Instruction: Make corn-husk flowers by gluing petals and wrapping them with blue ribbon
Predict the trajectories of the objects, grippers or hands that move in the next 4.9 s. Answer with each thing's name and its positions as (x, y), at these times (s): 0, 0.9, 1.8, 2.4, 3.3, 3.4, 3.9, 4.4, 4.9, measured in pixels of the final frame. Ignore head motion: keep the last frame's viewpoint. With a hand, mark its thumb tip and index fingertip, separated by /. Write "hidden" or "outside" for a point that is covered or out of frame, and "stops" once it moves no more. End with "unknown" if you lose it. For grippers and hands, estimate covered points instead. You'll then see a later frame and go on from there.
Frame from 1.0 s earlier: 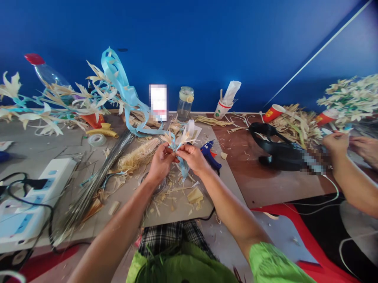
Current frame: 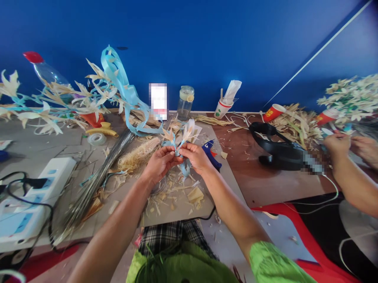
corn-husk flower sprig on a wire stem: (178, 141) (174, 141) (170, 138) (178, 141) (184, 148) (184, 149) (181, 148) (170, 141) (170, 141)
left hand: (177, 153)/(177, 150) (180, 153)/(175, 154) (175, 152)/(174, 150) (177, 152)/(175, 152) (185, 161)/(182, 160) (186, 163)/(181, 162) (184, 162)/(180, 162) (173, 150)/(168, 150) (174, 151)/(168, 151)

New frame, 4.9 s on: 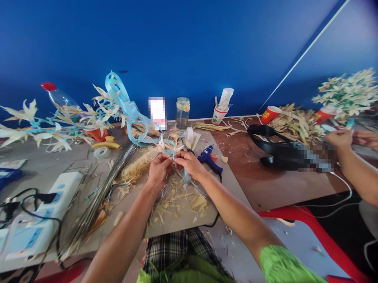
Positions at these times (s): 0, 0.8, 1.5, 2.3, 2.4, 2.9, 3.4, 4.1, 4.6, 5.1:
corn-husk flower sprig on a wire stem: (170, 149) (170, 148) (168, 147) (166, 158) (166, 156) (164, 154) (172, 152) (175, 150) (171, 157) (164, 158)
light blue ribbon: (185, 173) (186, 173) (186, 172) (173, 152) (173, 154) (185, 174) (187, 173) (186, 173) (188, 177) (188, 176)
left hand: (174, 158)/(169, 159) (179, 159)/(175, 161) (174, 158)/(170, 159) (175, 164)/(173, 164) (175, 161)/(173, 161) (176, 159)/(174, 159) (179, 161)/(175, 159) (176, 159)/(174, 158) (177, 164)/(176, 162) (177, 162)/(175, 162)
right hand: (174, 161)/(175, 161) (174, 157)/(177, 157) (179, 154)/(177, 156) (172, 163)/(166, 158) (175, 162)/(169, 154) (175, 158)/(174, 161) (177, 158)/(178, 160) (177, 161)/(178, 164) (176, 168)/(177, 168) (176, 165)/(178, 167)

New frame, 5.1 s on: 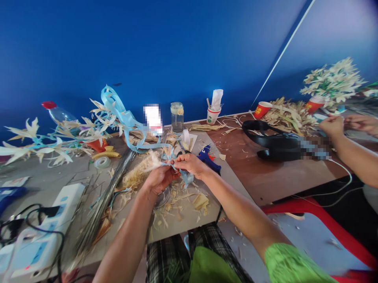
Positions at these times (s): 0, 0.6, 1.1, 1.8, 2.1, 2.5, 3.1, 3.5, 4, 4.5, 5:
corn-husk flower sprig on a wire stem: (162, 161) (162, 163) (174, 151) (176, 151) (172, 152) (170, 151) (165, 151) (169, 151) (167, 147) stops
light blue ribbon: (187, 176) (188, 177) (186, 175) (186, 175) (183, 165) (183, 161) (180, 165) (182, 168) (182, 167) stops
left hand: (175, 163)/(173, 163) (177, 165)/(177, 166) (173, 160)/(172, 164) (176, 161)/(173, 161) (173, 161)/(169, 161) (171, 160)/(166, 161) (167, 159)/(162, 161) (169, 159)/(164, 162) (165, 158)/(160, 160) (162, 158)/(157, 160) (162, 158)/(157, 161)
right hand: (174, 166)/(176, 168) (176, 166)/(178, 167) (177, 164)/(176, 166) (174, 163)/(176, 164) (180, 154)/(182, 155) (186, 147)/(187, 148) (187, 149)/(184, 151) (202, 146)/(199, 148) (193, 145)/(190, 148) (184, 141)/(184, 143) (190, 137)/(191, 145)

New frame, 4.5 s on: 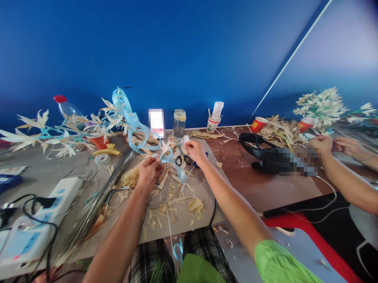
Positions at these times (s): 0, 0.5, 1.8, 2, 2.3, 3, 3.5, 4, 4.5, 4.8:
small corn-husk flower: hidden hidden (179, 131) (192, 127) (184, 142) (196, 139) (176, 132) (189, 136) stops
right hand: (184, 146)/(183, 147) (190, 142)/(190, 150) (184, 137)/(184, 139) (190, 133)/(190, 137) (181, 151)/(182, 154) (193, 147)/(193, 149) (182, 136)/(181, 138) (196, 140)/(194, 142) (202, 138)/(199, 139) (170, 161)/(168, 159)

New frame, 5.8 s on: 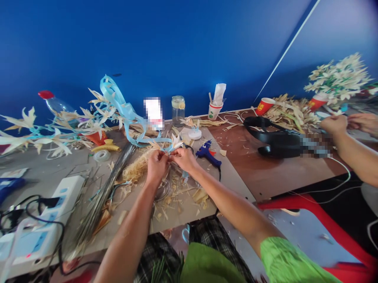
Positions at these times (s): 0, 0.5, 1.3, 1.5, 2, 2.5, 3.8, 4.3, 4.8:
corn-husk flower sprig on a wire stem: (169, 147) (169, 145) (167, 148) (166, 146) (164, 146) (165, 148) (167, 144) (164, 142) (153, 142)
light blue ribbon: (182, 171) (183, 173) (185, 172) (185, 171) (184, 173) (183, 175) (185, 169) (174, 156) (180, 148)
left hand: (169, 155)/(167, 156) (169, 155)/(167, 157) (172, 159)/(170, 159) (172, 156)/(169, 157) (170, 155)/(168, 160) (172, 156)/(170, 159) (172, 155)/(169, 158) (166, 153)/(162, 156) (158, 148)/(155, 151)
right hand: (170, 157)/(170, 158) (167, 159)/(169, 160) (173, 163)/(176, 162) (169, 162)/(175, 159) (168, 159)/(173, 161) (171, 162)/(172, 162) (172, 159)/(176, 159) (179, 150)/(182, 153) (207, 135)/(197, 140)

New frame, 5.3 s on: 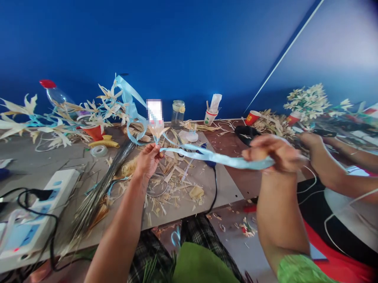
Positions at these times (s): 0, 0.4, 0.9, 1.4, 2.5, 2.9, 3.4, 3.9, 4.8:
corn-husk flower sprig on a wire stem: (157, 138) (167, 138) (169, 139) (171, 142) (172, 143) (167, 146) (165, 142) stops
light blue ribbon: (216, 158) (188, 168) (187, 172) (184, 175) (187, 176) (190, 174) (189, 175) (191, 172) (193, 172)
left hand: (161, 146)/(157, 149) (167, 150)/(164, 151) (171, 151)/(166, 153) (172, 152)/(169, 155) (172, 155)/(172, 155) (170, 154)/(166, 157) stops
right hand: (286, 146)/(249, 145) (181, 152)/(179, 151) (172, 155)/(177, 157) (167, 153)/(169, 156) (169, 160)/(172, 158) (173, 153)/(177, 156) (170, 157)/(175, 160) (171, 156)/(174, 158) (193, 131)/(196, 131)

